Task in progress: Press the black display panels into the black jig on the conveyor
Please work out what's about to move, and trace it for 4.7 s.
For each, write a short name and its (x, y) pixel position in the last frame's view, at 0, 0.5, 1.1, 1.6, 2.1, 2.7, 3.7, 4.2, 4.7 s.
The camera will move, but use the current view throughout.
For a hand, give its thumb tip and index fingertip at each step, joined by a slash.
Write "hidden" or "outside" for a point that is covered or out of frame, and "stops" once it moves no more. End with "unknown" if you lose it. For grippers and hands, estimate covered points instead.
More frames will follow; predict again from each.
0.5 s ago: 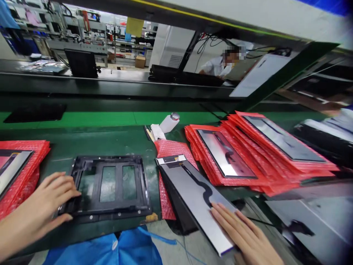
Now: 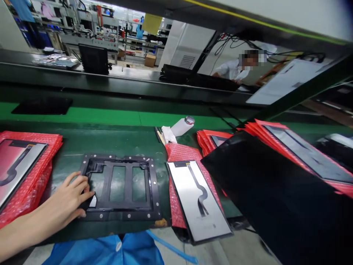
black display panel: hidden hidden (121, 181) (122, 182) (121, 182) (122, 185) (116, 186) stops
left hand: (88, 206)/(97, 194) (84, 190)/(91, 176) (89, 187)/(92, 167) (88, 188)/(92, 167) (87, 187)/(92, 167) (82, 183)/(92, 168) (83, 199)/(92, 174) (97, 176)/(96, 154) (101, 174)/(97, 151)

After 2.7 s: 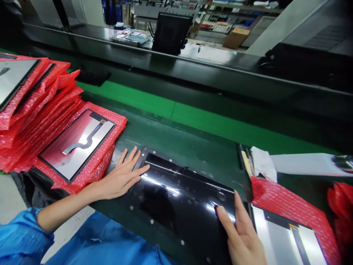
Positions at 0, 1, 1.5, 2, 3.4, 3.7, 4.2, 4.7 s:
black display panel: (185, 206) (172, 198) (174, 197) (174, 196) (176, 200) (180, 202) (175, 203) (177, 206)
left hand: (137, 176)/(150, 166) (132, 189)/(148, 171) (151, 174)/(158, 152) (157, 175)/(161, 149) (139, 192)/(145, 168) (134, 185)/(144, 169) (129, 179)/(141, 166) (130, 180)/(140, 167)
right hand: (219, 202)/(236, 191) (237, 207)/(230, 191) (219, 189)/(227, 184) (213, 184)/(226, 182) (217, 228)/(213, 203) (204, 187)/(195, 171) (195, 180)/(182, 166) (193, 176)/(188, 163)

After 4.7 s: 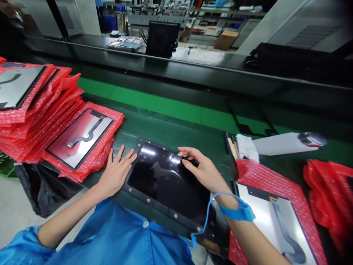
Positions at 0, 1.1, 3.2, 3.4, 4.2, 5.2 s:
black display panel: (170, 183) (166, 94) (97, 84) stops
thin black plastic frame: (249, 121) (249, 121) (249, 121) (214, 103) (207, 97) (171, 182)
left hand: (129, 167)/(138, 155) (153, 79)/(153, 81) (295, 193)/(275, 179) (262, 138)/(253, 128) (206, 114)/(196, 107) (137, 188)/(141, 183)

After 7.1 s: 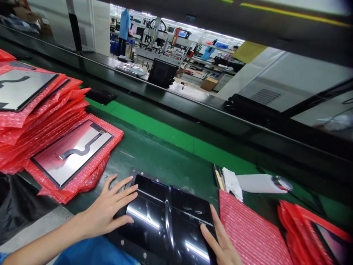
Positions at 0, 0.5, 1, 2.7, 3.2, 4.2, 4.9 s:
black display panel: (168, 223) (170, 228) (169, 228) (166, 211) (161, 219) (165, 211) (167, 211)
left hand: (130, 217)/(139, 194) (126, 200)/(136, 188) (126, 204)/(139, 192) (140, 201)/(144, 172) (125, 220)/(135, 190) (124, 207)/(135, 185) (130, 221)/(133, 181)
right hand: (205, 221)/(214, 204) (202, 222)/(212, 205) (200, 224)/(213, 208) (193, 203)/(203, 198) outside/(208, 227) (201, 263)/(217, 235) (184, 195)/(177, 178)

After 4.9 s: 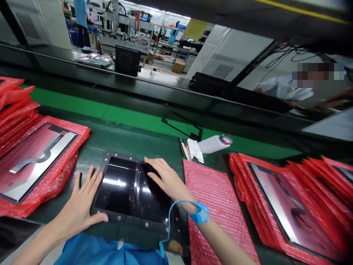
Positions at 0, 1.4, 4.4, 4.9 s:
black display panel: (135, 190) (138, 192) (52, 91) (52, 91)
black display panel: (292, 210) (292, 210) (301, 216) hidden
thin black plastic frame: (183, 126) (183, 126) (138, 195) (137, 192)
left hand: (107, 210)/(103, 173) (89, 180)/(106, 177) (116, 166)/(124, 149) (113, 170)/(137, 184)
right hand: (151, 172)/(143, 159) (144, 167)/(140, 158) (339, 254)/(337, 233) unknown

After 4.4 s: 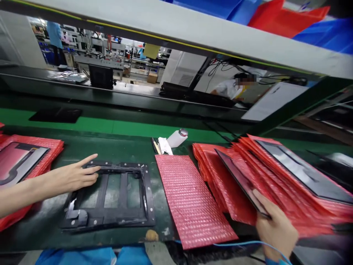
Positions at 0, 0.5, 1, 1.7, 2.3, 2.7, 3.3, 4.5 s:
black display panel: (242, 183) hidden hidden (109, 180) (107, 182) (107, 184) (106, 185) (108, 181)
left hand: (90, 171)/(97, 154) (88, 176)/(111, 184) (75, 187)/(83, 177) (83, 193)/(88, 171) (82, 191)/(88, 171) (78, 186)/(87, 171) (78, 188)/(88, 171) (85, 198)/(90, 172)

